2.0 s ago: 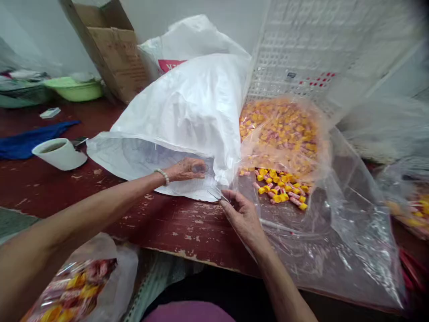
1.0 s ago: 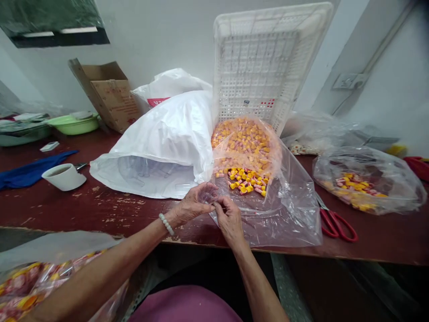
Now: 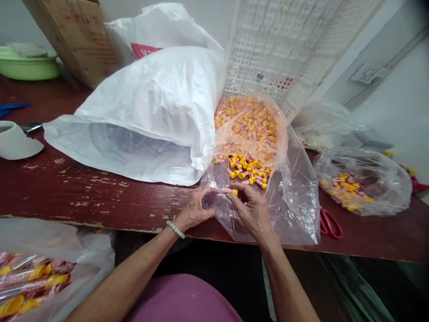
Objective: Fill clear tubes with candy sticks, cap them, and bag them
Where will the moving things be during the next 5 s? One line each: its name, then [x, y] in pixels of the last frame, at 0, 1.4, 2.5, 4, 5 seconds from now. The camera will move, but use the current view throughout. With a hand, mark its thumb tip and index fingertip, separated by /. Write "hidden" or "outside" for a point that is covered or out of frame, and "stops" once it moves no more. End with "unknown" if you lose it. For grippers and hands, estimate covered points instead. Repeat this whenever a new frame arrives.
yellow-capped candy stick: [229, 191] [222, 192] [219, 202] [220, 205] hidden
left hand: [216, 206]/[220, 195] [218, 211]/[219, 196] [219, 215]/[222, 198] [219, 217]/[222, 206] [221, 216]/[225, 205]
right hand: [228, 193]/[229, 186] [229, 193]/[222, 187] [252, 179]/[252, 177] [244, 182]/[243, 179] [206, 177]/[207, 165]

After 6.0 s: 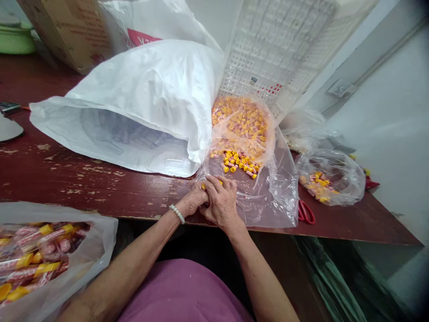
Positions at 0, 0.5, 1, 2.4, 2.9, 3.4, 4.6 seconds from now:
bunch of clear plastic tubes: [206, 190] [209, 198] [217, 207] [214, 215] [195, 223] outside hidden
left hand: [213, 199]/[214, 193] [219, 210]/[224, 197] [228, 221]/[232, 207] [225, 230]/[229, 215] [205, 231]/[214, 222] outside [169, 165]/[176, 162]
right hand: [202, 204]/[202, 183] [209, 209]/[218, 181] [214, 218]/[220, 193] [214, 224]/[219, 200] [193, 235]/[200, 204] [212, 205]/[214, 191] [215, 202]/[214, 195]

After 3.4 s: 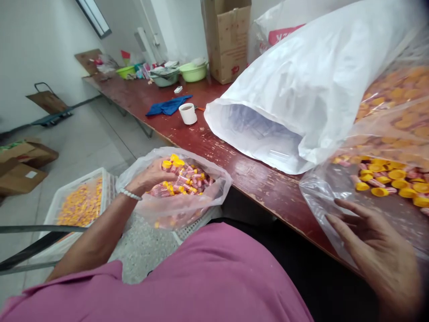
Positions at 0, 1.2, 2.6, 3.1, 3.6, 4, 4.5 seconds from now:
bunch of clear plastic tubes: hidden hidden hidden hidden hidden [284, 136] [292, 166]
left hand: [181, 177]/[181, 168] [274, 155]/[281, 155] unknown
right hand: [331, 213]/[336, 200] [330, 216]/[330, 208] [335, 216]/[334, 209] [334, 215]/[334, 209] [335, 215]/[334, 208] [385, 206]/[384, 199] [395, 188]/[395, 191]

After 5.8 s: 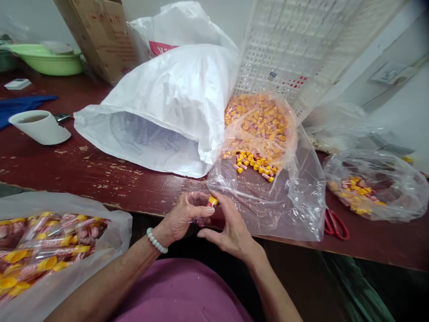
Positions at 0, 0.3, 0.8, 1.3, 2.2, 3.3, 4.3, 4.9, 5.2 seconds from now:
bunch of clear plastic tubes: [200, 205] [200, 206] [199, 199] [208, 206] [216, 217] [213, 212] [215, 212] [214, 211] [216, 228]
yellow-capped candy stick: [211, 204] [209, 202] [209, 198] [212, 203] [223, 219] [221, 214] hidden hidden hidden
left hand: [214, 211]/[212, 203] [213, 210]/[212, 201] [213, 207]/[210, 197] [220, 215]/[221, 204] [220, 228]/[226, 218] [224, 225]/[224, 215] [221, 222]/[224, 212] [222, 221]/[224, 213] [224, 235]/[231, 231]
right hand: [203, 227]/[213, 193] [205, 218]/[210, 187] [239, 168]/[240, 166] [220, 200]/[213, 189] [231, 176]/[229, 163] [261, 175]/[259, 173] [230, 207]/[221, 201] [227, 202]/[218, 191] [212, 185]/[215, 168]

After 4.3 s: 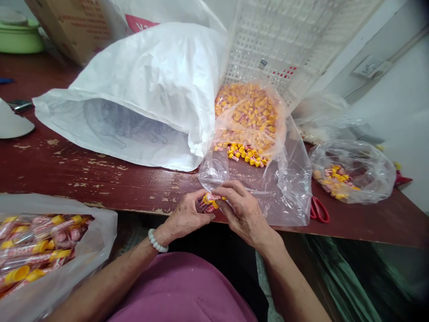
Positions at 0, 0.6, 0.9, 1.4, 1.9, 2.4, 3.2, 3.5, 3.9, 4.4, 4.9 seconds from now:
bunch of clear plastic tubes: [206, 205] [206, 205] [208, 221] [205, 205] [199, 207] [196, 214] outside outside outside hidden hidden
left hand: [213, 214]/[216, 204] [214, 213]/[216, 206] [216, 227]/[223, 222] [216, 219]/[216, 207] [213, 215]/[214, 203] [210, 223]/[212, 210] [28, 243]/[31, 232] unknown
right hand: [222, 200]/[212, 194] [219, 194]/[209, 184] [203, 178]/[205, 160] [234, 167]/[231, 158] [191, 232]/[199, 190] [196, 226]/[194, 200] [196, 204]/[200, 189] [211, 191]/[213, 182] [210, 194]/[213, 184] [210, 191]/[212, 185] [214, 192]/[214, 186]

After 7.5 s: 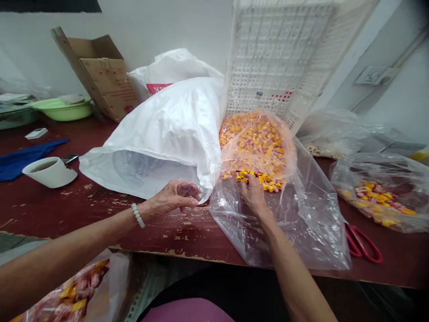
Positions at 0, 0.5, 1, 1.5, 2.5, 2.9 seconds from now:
bunch of clear plastic tubes: [188, 191] [200, 212] [204, 218] [202, 219] [205, 226] [207, 232]
yellow-capped candy stick: hidden [217, 211] [219, 211] [219, 214] [223, 230] [223, 237]
left hand: [200, 202]/[199, 194] [216, 230]/[216, 220] [219, 226]/[221, 217] [215, 227]/[217, 218] [224, 246]/[221, 236] [226, 251]/[224, 242]
right hand: [242, 180]/[242, 176] [213, 226]/[219, 207] [203, 245]/[220, 206] [199, 253]/[220, 207] [231, 226]/[228, 227] [233, 229]/[224, 223]

